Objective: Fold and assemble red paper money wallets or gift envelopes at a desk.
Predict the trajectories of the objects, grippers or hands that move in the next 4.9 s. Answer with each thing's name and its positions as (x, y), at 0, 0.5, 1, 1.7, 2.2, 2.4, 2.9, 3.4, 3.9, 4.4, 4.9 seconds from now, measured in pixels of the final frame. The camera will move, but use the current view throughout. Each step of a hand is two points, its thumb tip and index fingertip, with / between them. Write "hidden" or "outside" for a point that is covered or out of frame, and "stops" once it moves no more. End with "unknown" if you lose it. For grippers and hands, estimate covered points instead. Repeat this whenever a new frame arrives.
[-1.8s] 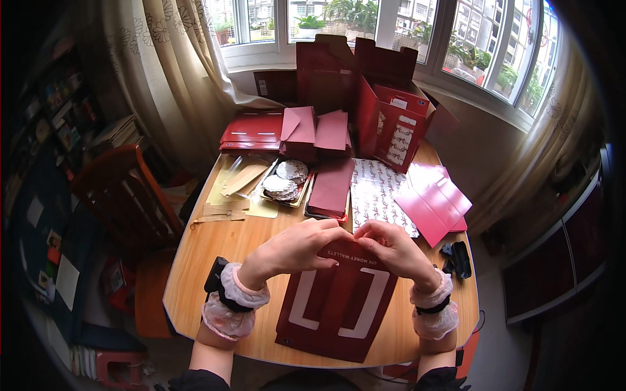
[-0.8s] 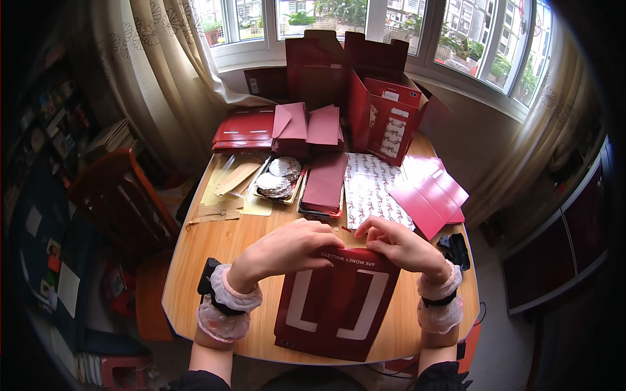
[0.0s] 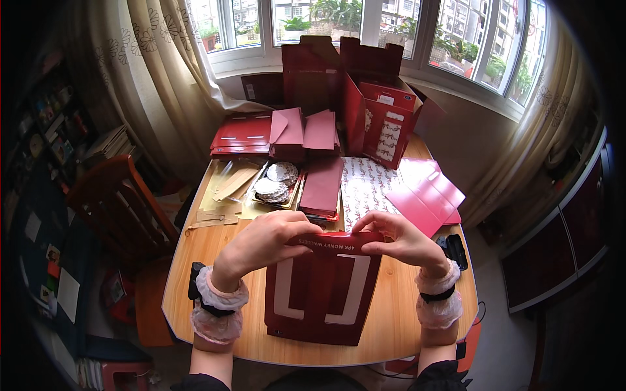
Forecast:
red money wallet package with cut-out windows: (323, 286) (322, 284) (324, 287) (338, 283) (339, 282) (338, 284) (336, 282) (337, 284) (335, 287) (337, 290) (331, 288)
left hand: (307, 251)/(321, 232) (304, 250)/(318, 230) (309, 251)/(323, 232) (317, 248)/(327, 220) (314, 243)/(313, 226) (313, 244)/(312, 228) (314, 241)/(318, 226) (315, 245)/(316, 229) (315, 247)/(316, 231) (331, 254)/(328, 240) (322, 252)/(318, 238)
right hand: (362, 249)/(354, 234) (359, 255)/(356, 231) (362, 253)/(361, 240) (362, 251)/(361, 236) (366, 248)/(367, 235) (365, 250)/(366, 236) (365, 248)/(366, 235) (364, 251)/(365, 236) (363, 254)/(361, 240) (360, 255)/(359, 240) (364, 253)/(367, 240)

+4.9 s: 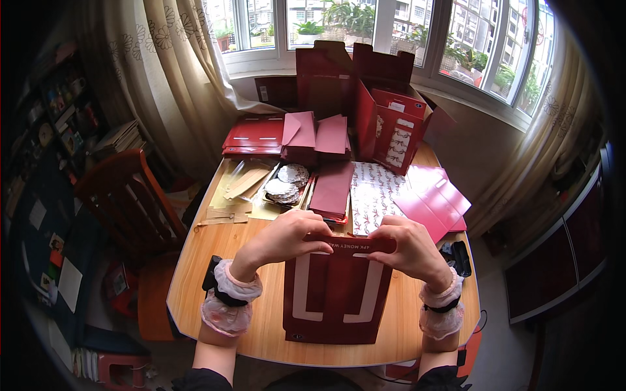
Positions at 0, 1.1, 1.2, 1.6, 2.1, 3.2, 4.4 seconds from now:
red money wallet package with cut-out windows: (337, 288) (346, 271) (349, 267) (348, 266) (354, 262) (354, 237) (340, 244)
left hand: (330, 253)/(327, 239) (315, 239)/(320, 211) (313, 234)/(316, 205) (328, 233)/(332, 210) (319, 225)/(315, 191) (305, 210)/(306, 184) (314, 231)/(316, 199)
right hand: (371, 255)/(374, 243) (391, 242)/(393, 229) (396, 240)/(397, 226) (397, 238)/(400, 224) (402, 234)/(405, 221) (406, 215)/(415, 183) (402, 222)/(413, 209)

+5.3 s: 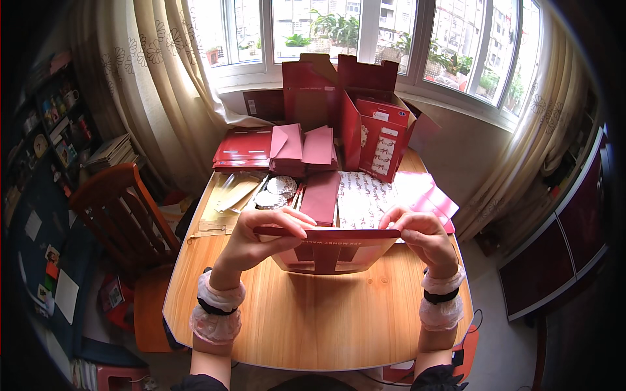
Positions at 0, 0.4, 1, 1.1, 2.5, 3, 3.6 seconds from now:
red money wallet package with cut-out windows: (327, 252) (327, 265) (328, 261) (327, 261) (343, 249) (354, 259) (360, 258)
left hand: (299, 243)/(304, 236) (303, 246)/(307, 240) (301, 232)/(302, 227) (300, 231)/(301, 225) (301, 224)/(301, 203) (316, 239)/(308, 212) (314, 234)/(312, 218)
right hand: (401, 232)/(392, 236) (399, 251)/(398, 243) (397, 248)/(398, 238) (396, 250)/(397, 241) (413, 208)/(409, 208) (416, 207)/(413, 206) (419, 206)/(417, 206)

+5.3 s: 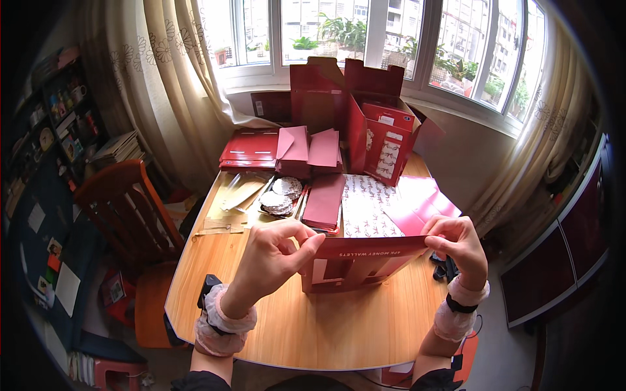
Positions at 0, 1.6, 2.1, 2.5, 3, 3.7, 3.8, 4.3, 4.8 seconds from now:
left hand: (317, 238)/(313, 246) (311, 234)/(303, 250) (309, 239)/(306, 245) (309, 246)/(307, 245) (329, 267)/(326, 253) (326, 261)/(323, 255) (325, 260)/(325, 252) (321, 261)/(323, 255) (326, 252)/(326, 247)
right hand: (425, 241)/(426, 245) (409, 248)/(416, 241) (408, 252)/(410, 242) (408, 250)/(403, 241) (410, 252)/(406, 243) (411, 250)/(409, 244) (412, 252)/(410, 247) stops

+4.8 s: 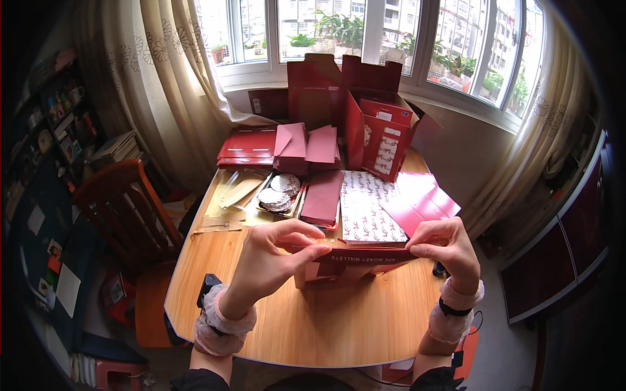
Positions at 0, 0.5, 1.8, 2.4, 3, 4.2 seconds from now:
red money wallet package with cut-out windows: (347, 266) (347, 258) (350, 257) (340, 265) (357, 259) (350, 240)
left hand: (324, 248)/(324, 243) (319, 234)/(322, 234) (324, 236)/(327, 215) (322, 237)/(325, 214) (330, 231)/(320, 202) (329, 262)/(320, 249)
right hand: (411, 249)/(408, 247) (406, 237)/(401, 232) (401, 228)/(398, 211) (389, 242)/(387, 220) (396, 231)/(397, 208) (413, 226)/(420, 215)

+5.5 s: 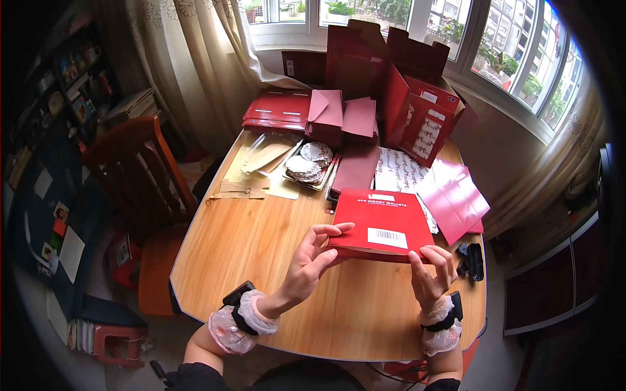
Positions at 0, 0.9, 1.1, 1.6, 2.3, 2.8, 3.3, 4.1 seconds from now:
red money wallet package with cut-out windows: (381, 223) (376, 216) (374, 215) (374, 214) (375, 215) (375, 216) (375, 215) (373, 210)
left hand: (335, 252)/(339, 230) (333, 248)/(345, 248) (333, 248)/(344, 247) (333, 247)/(341, 246) (342, 260)/(349, 253) (345, 261)/(346, 251) (345, 258)/(348, 249) (339, 245)/(343, 238)
right hand: (417, 259)/(410, 253) (399, 253)/(425, 230) (400, 251)/(418, 233) (393, 256)/(407, 239) (402, 254)/(411, 245) (403, 255)/(412, 245) (405, 254)/(413, 244) (402, 249)/(408, 241)

